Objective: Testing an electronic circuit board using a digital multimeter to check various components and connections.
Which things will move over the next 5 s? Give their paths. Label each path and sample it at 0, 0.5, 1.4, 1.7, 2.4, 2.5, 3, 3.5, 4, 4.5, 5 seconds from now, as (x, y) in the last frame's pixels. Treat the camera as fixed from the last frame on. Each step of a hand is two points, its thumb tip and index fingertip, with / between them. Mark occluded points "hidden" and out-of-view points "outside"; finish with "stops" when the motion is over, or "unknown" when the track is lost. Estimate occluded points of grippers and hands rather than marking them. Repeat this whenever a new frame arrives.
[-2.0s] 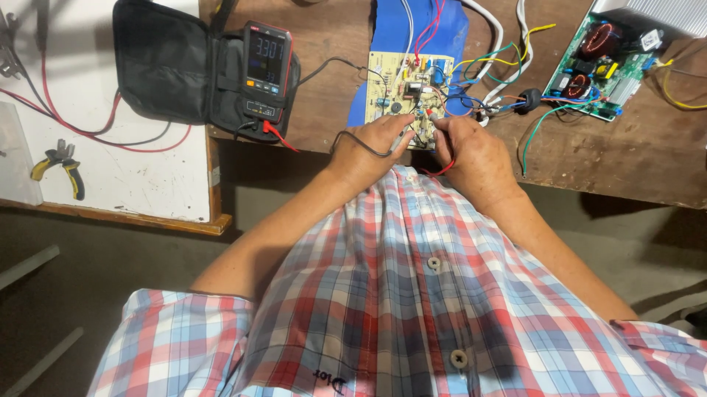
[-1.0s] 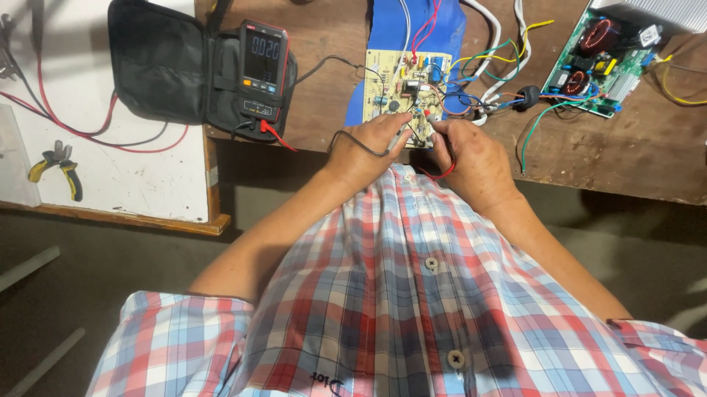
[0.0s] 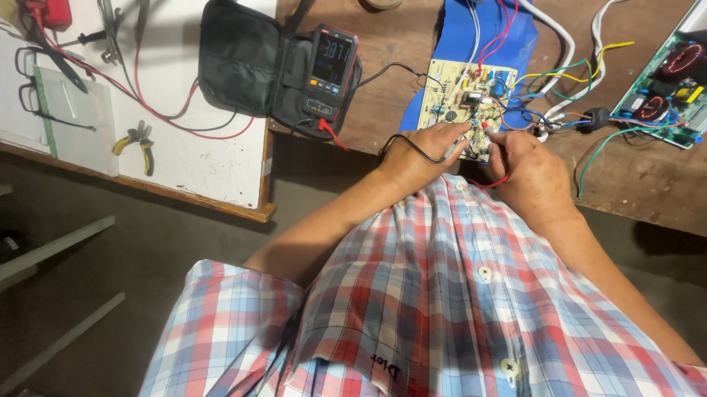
grey multimeter probe with black lead: (456, 141) (453, 144) (453, 145) (452, 145) (455, 143) (454, 144) (453, 142) (451, 136) (441, 140) (382, 183) (389, 172)
grey multimeter probe with red tip and lead: (494, 140) (497, 145) (500, 146) (499, 146) (500, 142) (500, 142) (500, 140) (497, 138) (500, 135) (515, 134) (436, 153)
left hand: (467, 143)/(470, 127) (464, 147)/(469, 130) (463, 147)/(467, 131) (462, 146)/(467, 130) (465, 145)/(471, 129) (465, 144)/(471, 128) (465, 144)/(470, 128) (461, 140)/(466, 124) (460, 142)/(461, 123) (386, 181)/(389, 167) (422, 164)/(421, 147)
right hand: (490, 148)/(494, 140) (493, 153)/(494, 145) (494, 155)/(497, 146) (493, 155)/(495, 146) (496, 150)/(498, 141) (497, 149)/(497, 141) (495, 150)/(496, 141) (493, 145)/(492, 137) (496, 146)/(493, 133) (508, 146)/(504, 131) (459, 199)/(433, 177)

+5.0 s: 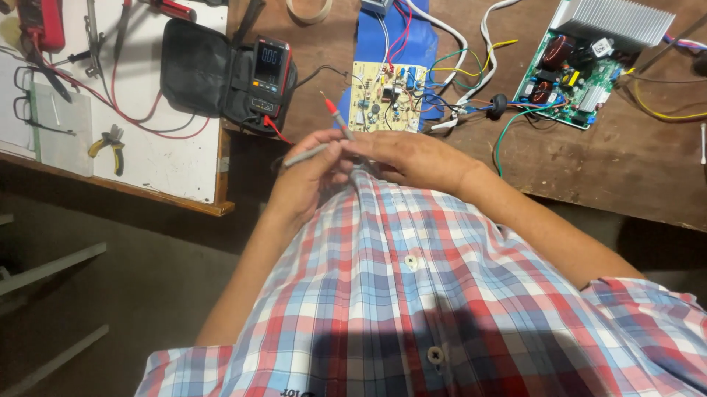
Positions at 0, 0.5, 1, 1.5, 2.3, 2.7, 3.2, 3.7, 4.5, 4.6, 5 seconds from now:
grey multimeter probe with black lead: (313, 152) (304, 142) (295, 156) (288, 153) (287, 153) (287, 153) (287, 152) stops
grey multimeter probe with red tip and lead: (342, 127) (315, 131) (306, 149) (300, 145) (298, 146) (299, 146) (300, 144) stops
left hand: (338, 143)/(343, 132) (329, 133)/(331, 135) (318, 150)/(320, 149) (308, 147)/(312, 147) (307, 147)/(311, 147) (308, 147)/(312, 147) stops
right hand: (372, 171)/(339, 146) (388, 157)/(373, 136) (392, 145)/(410, 115) (401, 145)/(409, 114) (400, 145)/(410, 114) (401, 136)/(409, 116) (394, 140)/(404, 113) (390, 145)/(404, 119) stops

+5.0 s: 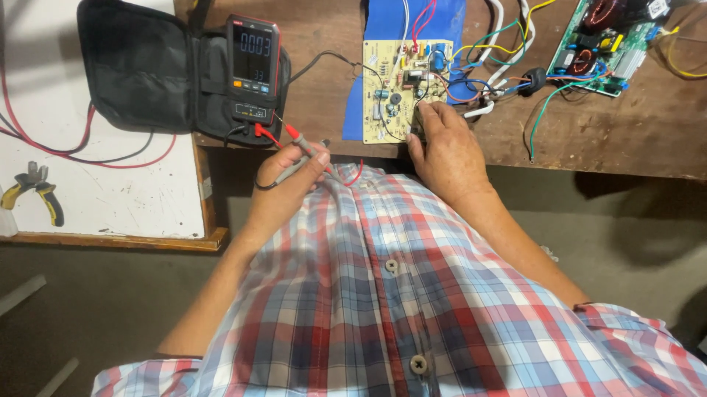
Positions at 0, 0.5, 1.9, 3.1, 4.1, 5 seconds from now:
grey multimeter probe with black lead: (300, 163) (301, 164) (302, 161) (297, 152) (328, 132) (385, 146)
grey multimeter probe with red tip and lead: (313, 153) (314, 153) (315, 150) (308, 139) (339, 119) (413, 133)
left hand: (328, 155)/(328, 152) (330, 156)/(329, 153) (330, 153)/(329, 148) (324, 145)/(326, 138) (355, 122)/(353, 116) (418, 126)/(418, 128)
right hand: (411, 140)/(422, 104) (413, 133)/(418, 107) (421, 128)/(437, 92) (427, 144)/(438, 111) (457, 163)/(454, 142) (440, 176)/(432, 149)

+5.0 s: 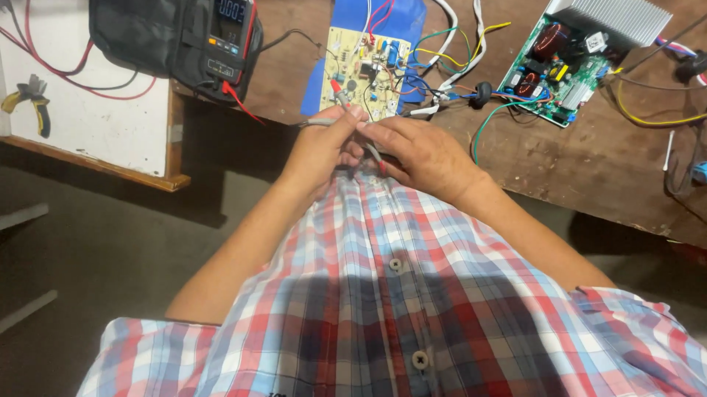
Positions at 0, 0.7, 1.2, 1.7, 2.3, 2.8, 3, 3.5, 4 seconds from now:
grey multimeter probe with black lead: (329, 122) (352, 120) (347, 120) (357, 119) (359, 120) (361, 120) stops
grey multimeter probe with red tip and lead: (353, 114) (405, 127) (411, 121) (407, 121) (402, 122) (401, 124) (402, 118) (406, 119) (411, 118)
left hand: (359, 109)/(366, 115) (365, 119)/(365, 106) (360, 121)/(361, 110) (366, 118)/(367, 111) (368, 119)/(368, 114) (369, 121)/(370, 114) (367, 114)/(367, 108) (370, 114)/(370, 109) (372, 116)/(372, 111)
right hand: (372, 159)/(362, 128) (409, 143)/(407, 131) (413, 134)/(410, 122) (410, 134)/(409, 122) (403, 135)/(402, 121) (401, 132)/(398, 119) (405, 131)/(402, 117) stops

